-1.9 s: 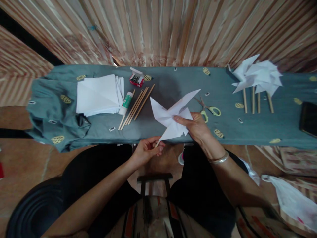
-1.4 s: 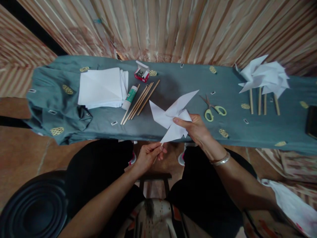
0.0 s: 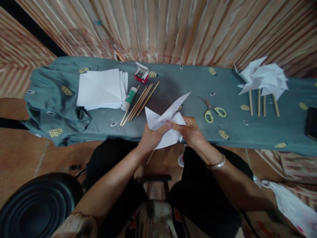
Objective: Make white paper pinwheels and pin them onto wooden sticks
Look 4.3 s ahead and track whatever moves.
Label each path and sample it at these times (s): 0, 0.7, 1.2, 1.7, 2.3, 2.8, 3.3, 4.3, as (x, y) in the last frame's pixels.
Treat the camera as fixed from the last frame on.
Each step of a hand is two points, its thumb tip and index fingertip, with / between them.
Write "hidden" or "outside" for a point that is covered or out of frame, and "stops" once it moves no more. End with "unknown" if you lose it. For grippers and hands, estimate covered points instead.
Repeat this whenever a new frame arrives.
white paper pinwheel on a wooden stick: (167, 124) (172, 116) (187, 102) (187, 97) (185, 84) (189, 84) (183, 86) (185, 87)
left hand: (175, 123)/(170, 121) (173, 126)/(172, 118) (179, 131)/(176, 129) (178, 126)/(174, 124) (175, 115)/(174, 112) (172, 113)/(171, 112) stops
right hand: (165, 124)/(170, 126) (173, 116)/(174, 117) (187, 102)/(187, 100) (189, 102)/(187, 99) (193, 96)/(187, 96) (195, 98)/(189, 98) (192, 98)/(189, 95) (180, 113)/(171, 115)

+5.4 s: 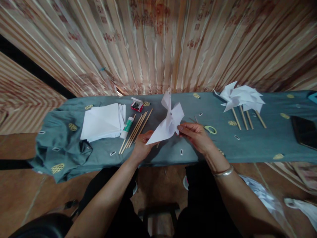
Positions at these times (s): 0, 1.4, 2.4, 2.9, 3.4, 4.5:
white paper pinwheel on a wooden stick: (169, 120) (163, 120) (168, 121) stops
left hand: (163, 140)/(160, 139) (161, 138)/(163, 135) (163, 140)/(164, 135) (163, 141)/(163, 140) (159, 140)/(157, 131) unknown
right hand: (178, 128)/(177, 130) (180, 126)/(176, 120) (186, 113)/(184, 101) (178, 120)/(176, 118) (173, 133)/(169, 131) (194, 117)/(193, 100)

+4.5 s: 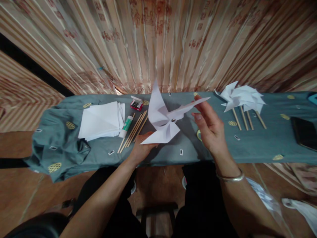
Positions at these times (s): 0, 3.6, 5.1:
right hand: (194, 117)/(194, 99) (177, 134)/(176, 141) (172, 132)/(173, 133)

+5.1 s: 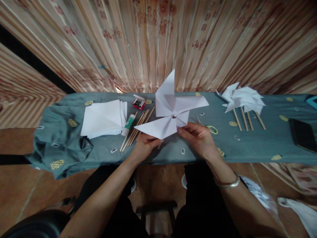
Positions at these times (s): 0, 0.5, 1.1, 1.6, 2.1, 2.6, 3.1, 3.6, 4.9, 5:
white paper pinwheel on a wooden stick: (172, 116) (170, 117) (167, 116) (167, 115) (168, 116) (170, 116) (171, 114) (170, 113) (187, 92) (203, 84)
left hand: (164, 140)/(164, 139) (164, 141)/(163, 139) (164, 140)/(164, 136) (165, 140)/(163, 134) (165, 141)/(163, 134) (165, 140)/(164, 139) (170, 140)/(168, 136) (168, 139)/(169, 136) (178, 137)/(177, 130) (177, 138)/(177, 131)
right hand: (177, 131)/(177, 132) (177, 132)/(176, 136) (178, 132)/(177, 136) (182, 130)/(181, 134) (180, 131)/(180, 136) (155, 156)/(150, 158) (212, 122)/(209, 118) (194, 128)/(187, 117) (191, 131)/(190, 134) (201, 125)/(199, 128)

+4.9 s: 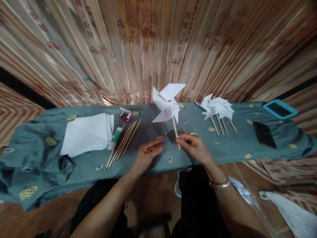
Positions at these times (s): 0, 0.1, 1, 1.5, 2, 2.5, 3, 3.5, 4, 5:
white paper pinwheel on a wooden stick: (169, 106) (182, 99) (205, 108) (202, 109) stops
square white paper sheet: (86, 133) (86, 133) (86, 133) (86, 133) (86, 133) (86, 133) (86, 133) (88, 133) (79, 140) (160, 148)
left hand: (164, 148)/(163, 141) (163, 148)/(163, 141) (155, 150)/(155, 144) (145, 155)/(147, 158) (123, 151)/(127, 151) (154, 174)/(154, 176) (167, 194)/(169, 194) (175, 197)/(174, 195) (179, 197)/(177, 197) (157, 169)/(160, 157)
right hand: (175, 141)/(176, 144) (183, 134)/(183, 137) (210, 129)/(212, 130) (161, 135)/(159, 134) (131, 161)/(126, 164) (71, 160)/(80, 158) (84, 149)/(88, 146) (85, 146)/(93, 145) (84, 137)/(96, 141) (171, 165)/(164, 164)

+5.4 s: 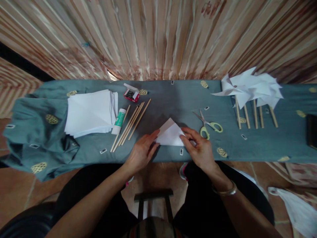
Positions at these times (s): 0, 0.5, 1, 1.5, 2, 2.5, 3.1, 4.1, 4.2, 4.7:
square white paper sheet: (170, 134) (168, 132) (169, 132) (169, 132) (170, 132) (171, 133) (170, 135) (178, 143) (177, 146) (176, 143)
left hand: (157, 144)/(159, 131) (169, 163)/(173, 145) (169, 161)/(171, 143) (170, 162)/(170, 142) (166, 161)/(166, 142) (147, 160)/(149, 143) (158, 151)/(160, 134) (166, 141)/(171, 144) (165, 140)/(171, 144) (160, 154)/(170, 150)
right hand: (182, 136)/(180, 130) (179, 129)/(178, 122) (177, 127)/(178, 120) (176, 129)/(178, 120) (179, 139)/(186, 124) (196, 141)/(195, 129) (186, 140)/(186, 141) (189, 151)/(179, 137) (188, 151)/(178, 141) (186, 155)/(177, 147)

